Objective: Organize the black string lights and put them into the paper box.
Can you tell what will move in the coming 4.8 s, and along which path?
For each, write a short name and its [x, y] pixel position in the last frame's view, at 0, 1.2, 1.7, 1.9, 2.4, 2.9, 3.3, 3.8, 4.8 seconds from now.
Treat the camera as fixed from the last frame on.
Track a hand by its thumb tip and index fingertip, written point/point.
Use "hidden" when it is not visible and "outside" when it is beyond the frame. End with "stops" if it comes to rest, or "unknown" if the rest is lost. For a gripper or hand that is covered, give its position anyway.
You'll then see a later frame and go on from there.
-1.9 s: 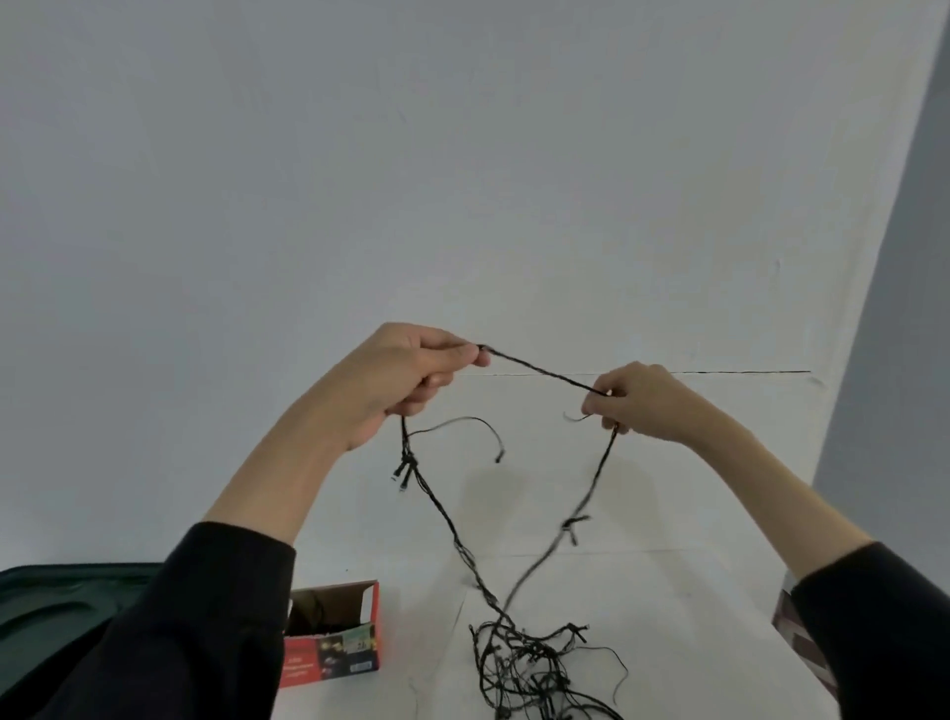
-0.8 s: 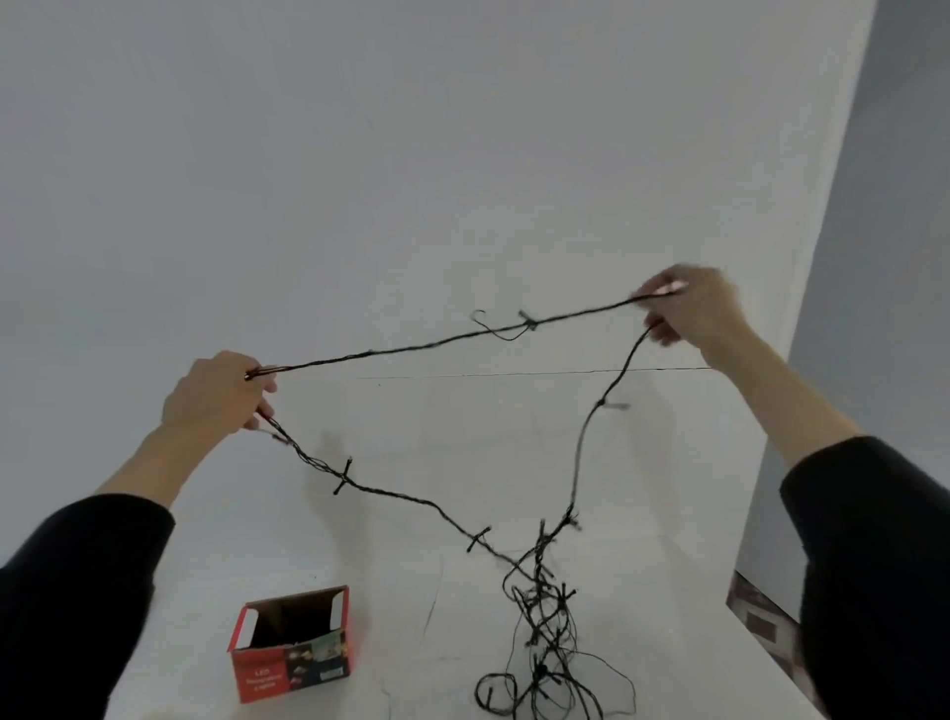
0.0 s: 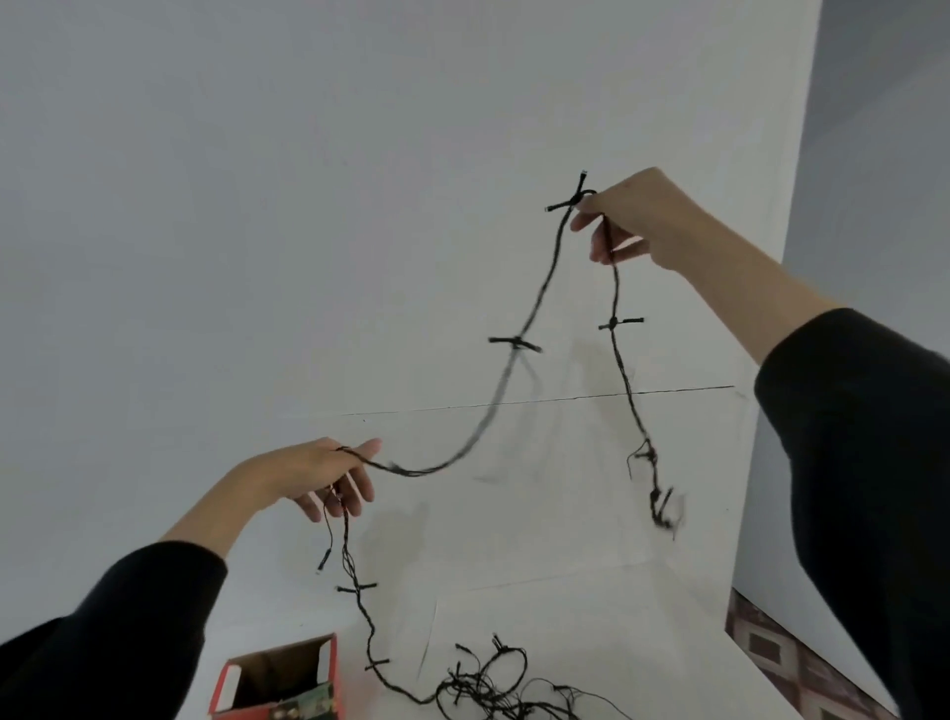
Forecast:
black string lights: [468, 453] [559, 403] [493, 415] [430, 500] [486, 506] [445, 488] [487, 505] [508, 485] [509, 485]
left hand: [381, 444]/[366, 503] [396, 381]/[394, 394] [396, 379]/[407, 403] [470, 311]/[480, 338] [406, 374]/[422, 386] [455, 316]/[461, 329] [454, 368]/[446, 395] [430, 352]/[448, 358] [429, 333]/[438, 359]
right hand: [579, 204]/[576, 228] [557, 240]/[558, 263] [580, 351]/[572, 314] [492, 346]/[468, 297] [519, 279]/[521, 301] [471, 338]/[461, 318] [481, 289]/[482, 312] [492, 289]/[495, 311] [482, 371]/[468, 335]

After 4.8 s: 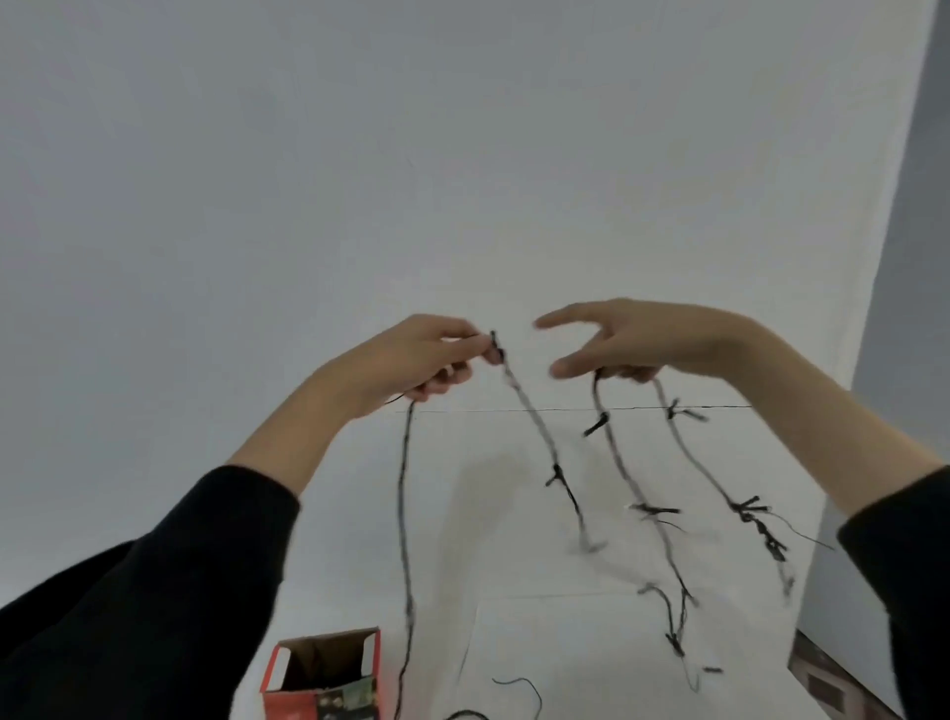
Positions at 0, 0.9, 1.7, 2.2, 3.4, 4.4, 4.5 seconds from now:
black string lights: [572, 497] [562, 538] [576, 547] [626, 543] [613, 482] [512, 530] [502, 539]
left hand: [494, 334]/[501, 362] [519, 313]/[519, 338] [522, 359]/[516, 378] [512, 334]/[518, 368] [429, 361]/[459, 375] [548, 401]/[554, 419] [538, 423]/[542, 442]
right hand: [548, 376]/[532, 338] [514, 343]/[531, 376] [572, 316]/[583, 342] [572, 379]/[539, 342] [643, 250]/[642, 276] [556, 357]/[568, 374] [569, 361]/[580, 378]

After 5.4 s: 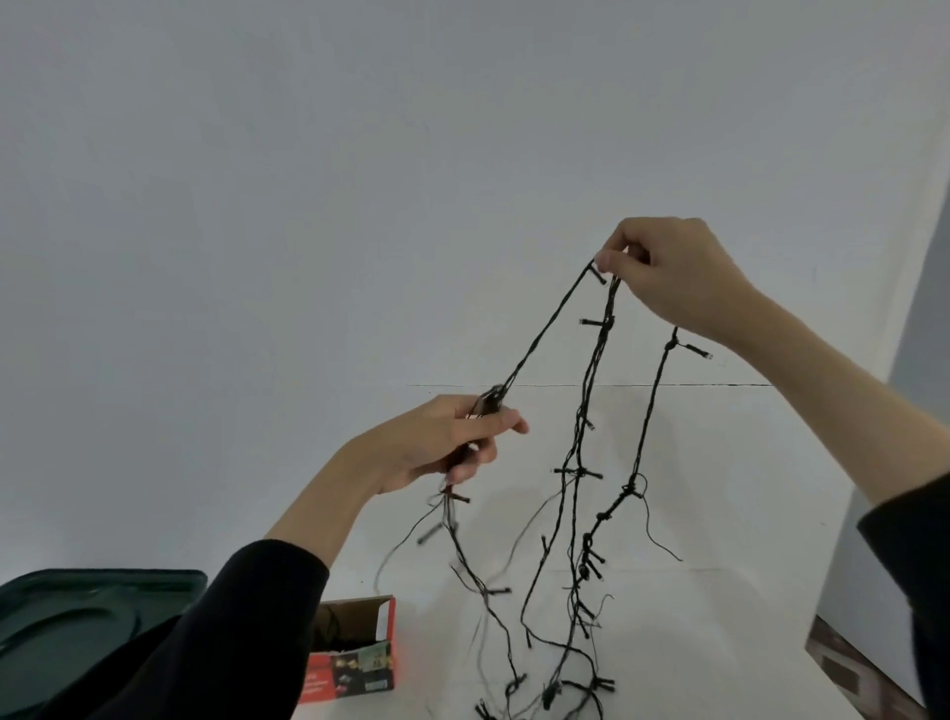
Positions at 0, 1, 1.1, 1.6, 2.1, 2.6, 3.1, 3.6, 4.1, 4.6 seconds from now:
black string lights: [576, 482] [628, 519] [617, 552] [558, 547] [535, 556] [462, 580] [442, 525] [439, 502] [568, 508] [533, 554]
left hand: [519, 418]/[526, 438] [410, 442]/[404, 466] [407, 402]/[405, 418] [541, 377]/[568, 406] [499, 430]/[502, 465] [458, 457]/[449, 491] [438, 380]/[434, 412] [437, 362]/[451, 390] [552, 361]/[570, 389] [531, 424]/[527, 455]
right hand: [605, 247]/[602, 264] [653, 368]/[672, 380] [642, 373]/[652, 377] [588, 324]/[562, 304] [651, 317]/[636, 297] [760, 307]/[736, 269] [742, 402]/[707, 402] [658, 360]/[659, 360] [572, 304]/[554, 287] [696, 331]/[685, 305]

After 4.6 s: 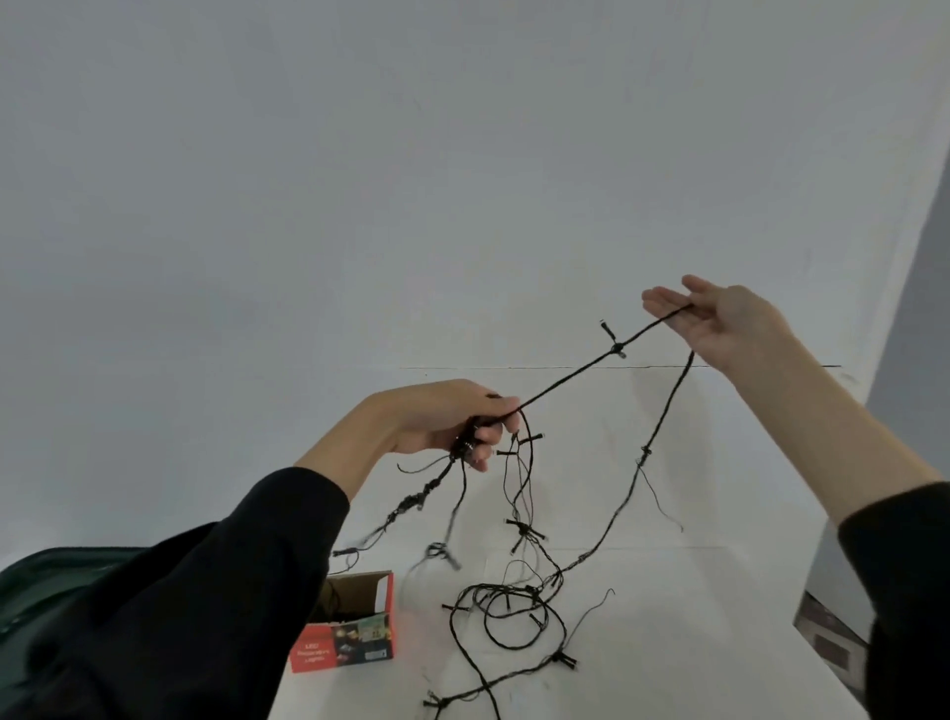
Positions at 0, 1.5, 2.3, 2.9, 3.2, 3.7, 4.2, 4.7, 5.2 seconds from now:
black string lights: [522, 527] [450, 385] [493, 478] [491, 412] [546, 388] [523, 365] [507, 358] [536, 340] [463, 342]
left hand: [521, 402]/[516, 432] [327, 226]/[336, 248] [487, 241]/[502, 262] [511, 178]/[533, 200] [564, 143]/[540, 148] [547, 84]/[553, 105] [565, 82]/[526, 73] [582, 312]/[590, 324] [480, 364]/[476, 368]
right hand: [685, 311]/[675, 286] [615, 386]/[613, 401] [552, 292]/[527, 273] [565, 53]/[561, 63] [550, 95]/[542, 112] [563, 107]/[561, 117] [567, 74]/[539, 77] [618, 24]/[596, 4] [709, 254]/[715, 234]

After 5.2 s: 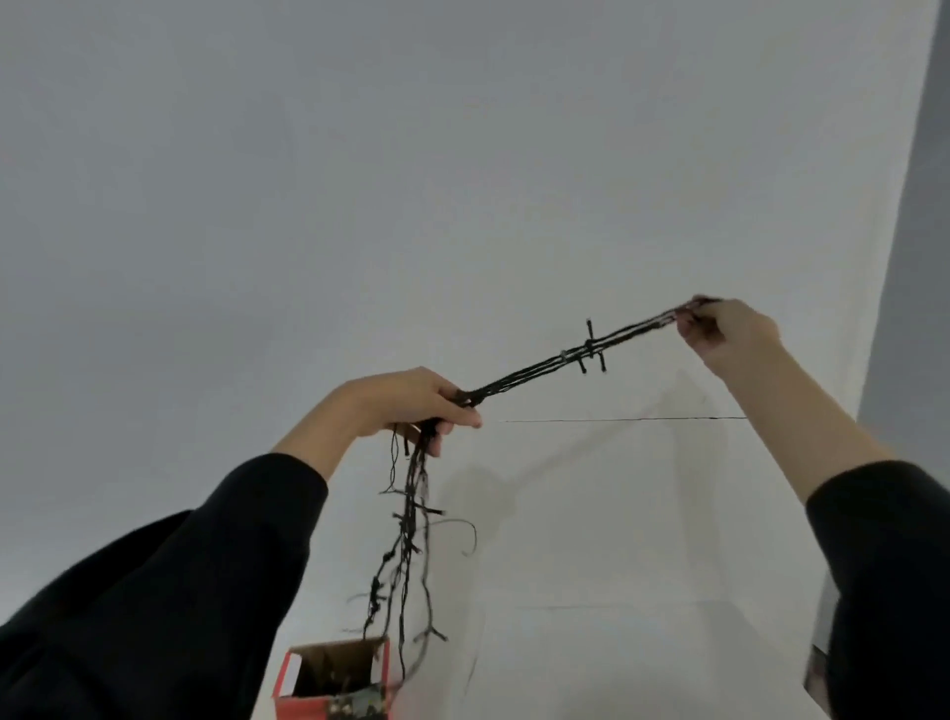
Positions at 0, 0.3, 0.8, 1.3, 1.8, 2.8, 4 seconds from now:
black string lights: [463, 401] [437, 416] [430, 451] [481, 509] [484, 497] [445, 587] [353, 632]
left hand: [481, 424]/[477, 427] [445, 439]/[444, 433] [466, 359]/[476, 349] [505, 362]/[519, 355] [397, 393]/[412, 374] [495, 532]/[416, 449] [354, 578]/[353, 603]
right hand: [690, 318]/[695, 300] [666, 451]/[671, 439] [530, 624]/[522, 610] [432, 484]/[472, 411] [481, 506]/[461, 514] [452, 507]/[437, 521] [349, 674]/[340, 664]

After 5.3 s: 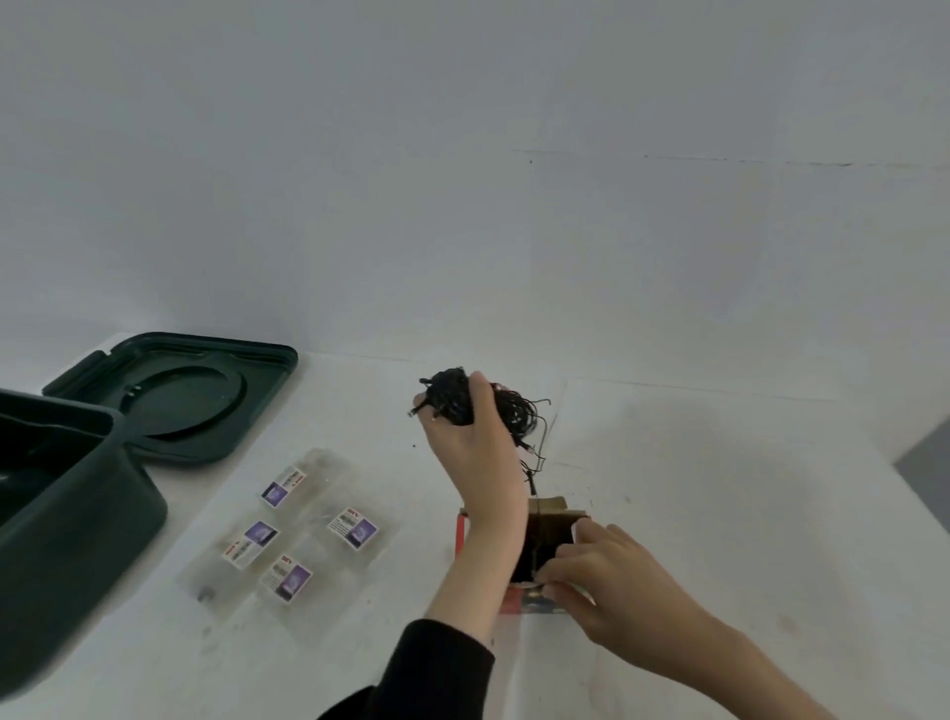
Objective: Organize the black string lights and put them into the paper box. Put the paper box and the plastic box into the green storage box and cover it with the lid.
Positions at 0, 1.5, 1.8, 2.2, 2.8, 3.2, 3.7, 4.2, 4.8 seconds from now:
black string lights: [482, 404] [518, 559] [500, 560] [505, 557] [520, 553] hidden hidden hidden hidden
red paper box: [527, 561] [516, 564] [516, 564] [512, 560] [520, 559] [519, 562] [507, 532] [360, 429] [334, 424]
green storage box: [62, 520] [62, 520] [62, 520] [62, 520] [62, 520] [62, 520] [62, 520] [62, 520] outside
left hand: [472, 374]/[463, 377] [515, 567]/[532, 564] [462, 484]/[472, 469] [468, 473]/[462, 475] [468, 514]/[474, 498] [473, 576]/[475, 569] [473, 547]/[472, 537] [194, 478]/[183, 434] [14, 515]/[27, 487]
right hand: [549, 589]/[546, 605] [533, 545]/[539, 556] [537, 541]/[541, 562] [545, 548]/[516, 563] [565, 519]/[562, 486] [567, 575]/[557, 564] [548, 562]/[542, 546] [389, 452]/[389, 441] [361, 444]/[367, 423]

